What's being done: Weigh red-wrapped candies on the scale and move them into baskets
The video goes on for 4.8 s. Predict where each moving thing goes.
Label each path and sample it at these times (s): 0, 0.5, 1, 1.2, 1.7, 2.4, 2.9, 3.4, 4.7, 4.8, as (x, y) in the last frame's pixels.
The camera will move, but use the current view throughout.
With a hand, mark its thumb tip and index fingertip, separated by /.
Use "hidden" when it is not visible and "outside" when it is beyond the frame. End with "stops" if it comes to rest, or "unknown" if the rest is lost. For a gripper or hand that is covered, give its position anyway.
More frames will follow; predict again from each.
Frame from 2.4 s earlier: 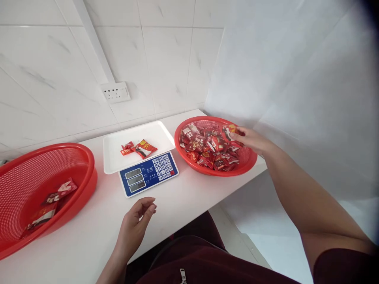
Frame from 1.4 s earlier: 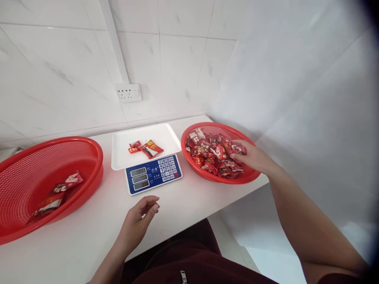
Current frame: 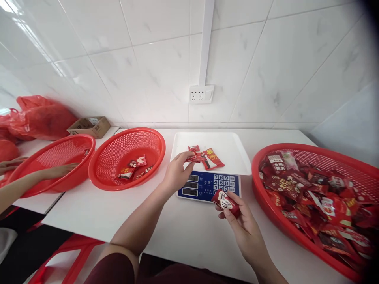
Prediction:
dark red packet with white label: (226, 202) (228, 197) (222, 159) (215, 157) (214, 152) stops
left hand: (193, 165)/(196, 157) (192, 164)/(194, 158) (194, 215)/(200, 213) (193, 214)/(199, 211) (194, 214)/(200, 212) (200, 211)/(207, 210) (206, 214)/(212, 213) (206, 217)/(213, 217) (210, 218)/(207, 218) (210, 218)/(208, 218)
right hand: (227, 207)/(227, 192) (231, 204)/(228, 187) (216, 169)/(220, 153) (209, 168)/(209, 151) (241, 205)/(237, 193) (336, 221)/(332, 204) (322, 227)/(310, 204) (370, 210)/(362, 202) (226, 214)/(226, 209) (224, 214)/(220, 207)

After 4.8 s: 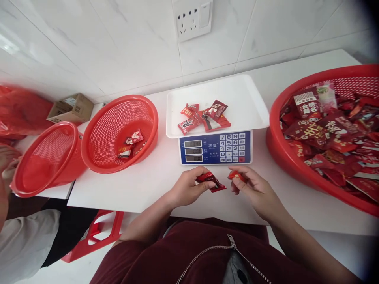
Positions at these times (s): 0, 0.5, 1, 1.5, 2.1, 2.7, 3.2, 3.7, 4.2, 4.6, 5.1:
small dark red candy: (210, 181) (216, 177) (198, 121) hidden hidden hidden hidden hidden hidden hidden hidden
small orange-red candy: (236, 176) (237, 183) (224, 187) (223, 183) (212, 185) (205, 184) (201, 172) (200, 126) (196, 129) stops
left hand: (216, 183)/(214, 182) (228, 181)/(222, 180) (202, 130)/(207, 127) (211, 156)/(214, 148) (207, 186)/(211, 172) (207, 189)/(208, 183) (201, 173)/(202, 172) (201, 130)/(199, 127) (219, 192)/(223, 187) (215, 192)/(218, 188) (207, 188)/(208, 188)
right hand: (232, 177)/(227, 170) (226, 182)/(228, 188) (221, 181)/(216, 186) (218, 183)/(211, 180) (208, 189)/(205, 170) (204, 185)/(204, 188) (213, 176)/(209, 175) (226, 183)/(221, 180) (219, 184)/(213, 183) (215, 185)/(208, 186) (208, 180)/(202, 183)

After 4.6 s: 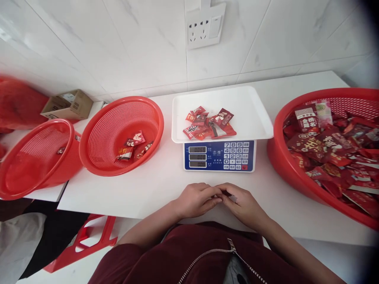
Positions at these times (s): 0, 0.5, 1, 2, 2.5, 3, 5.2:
small red candy with pale edge: (200, 111) (200, 111) (200, 111) (193, 96) (211, 191) (222, 195) hidden
left hand: (220, 200)/(222, 195) (212, 195)/(211, 195) (209, 194)/(210, 195) (207, 195)/(211, 195) (212, 191)/(209, 197) (225, 191)/(215, 200) (191, 240)/(207, 254)
right hand: (219, 193)/(212, 193) (213, 187)/(206, 189) (214, 128)/(208, 129) (192, 103)/(190, 95) (208, 194)/(202, 185) (225, 190)/(225, 202) (228, 178)/(222, 172)

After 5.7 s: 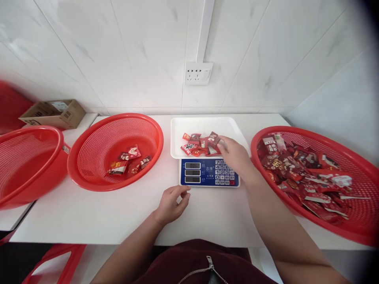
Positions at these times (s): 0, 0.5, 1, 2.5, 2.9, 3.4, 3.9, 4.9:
dark red packet with white label: (213, 139) (204, 136) stops
red plastic basket: (28, 164) (28, 164) (28, 164) (28, 164) (2, 190) (103, 224) (106, 227) (104, 241)
left hand: (187, 195)/(191, 191) (187, 193)/(190, 190) (189, 194)/(192, 192) (76, 156)/(64, 150) (64, 177)/(46, 170) (109, 158)/(100, 143) (94, 174)/(85, 171) (70, 192)/(50, 202)
right hand: (219, 144)/(215, 136) (212, 137)/(205, 133) (230, 165)/(224, 160) (206, 201)/(200, 199) stops

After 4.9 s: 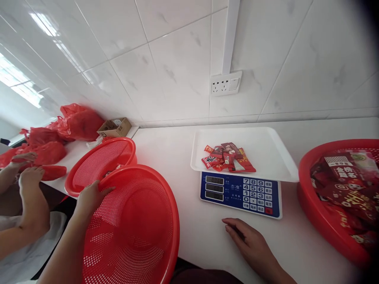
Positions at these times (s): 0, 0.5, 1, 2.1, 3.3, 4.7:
red packet with black and white lettering: (211, 161) (211, 161) (211, 161) (203, 153) hidden hidden
red plastic basket: (130, 230) (133, 183) (152, 155) (148, 159) stops
left hand: (115, 185)/(104, 190) (118, 164)/(108, 164) (134, 155)/(126, 150) (200, 157)/(203, 151) (236, 149)/(227, 145) (171, 143)/(170, 140)

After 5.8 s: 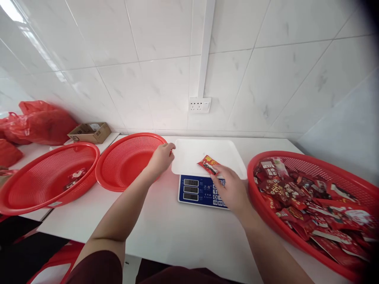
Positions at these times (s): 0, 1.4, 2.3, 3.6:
large red and yellow snack packet: (210, 166) (138, 161) stops
red and white snack packet: hidden hidden (357, 188) (201, 158)
left hand: (171, 153)/(176, 150) (186, 173)/(186, 165) (217, 203)/(220, 203) (210, 182)/(199, 162)
right hand: (212, 175)/(210, 169) (317, 193)/(319, 179) (356, 189)/(350, 175) (327, 216)/(318, 198)

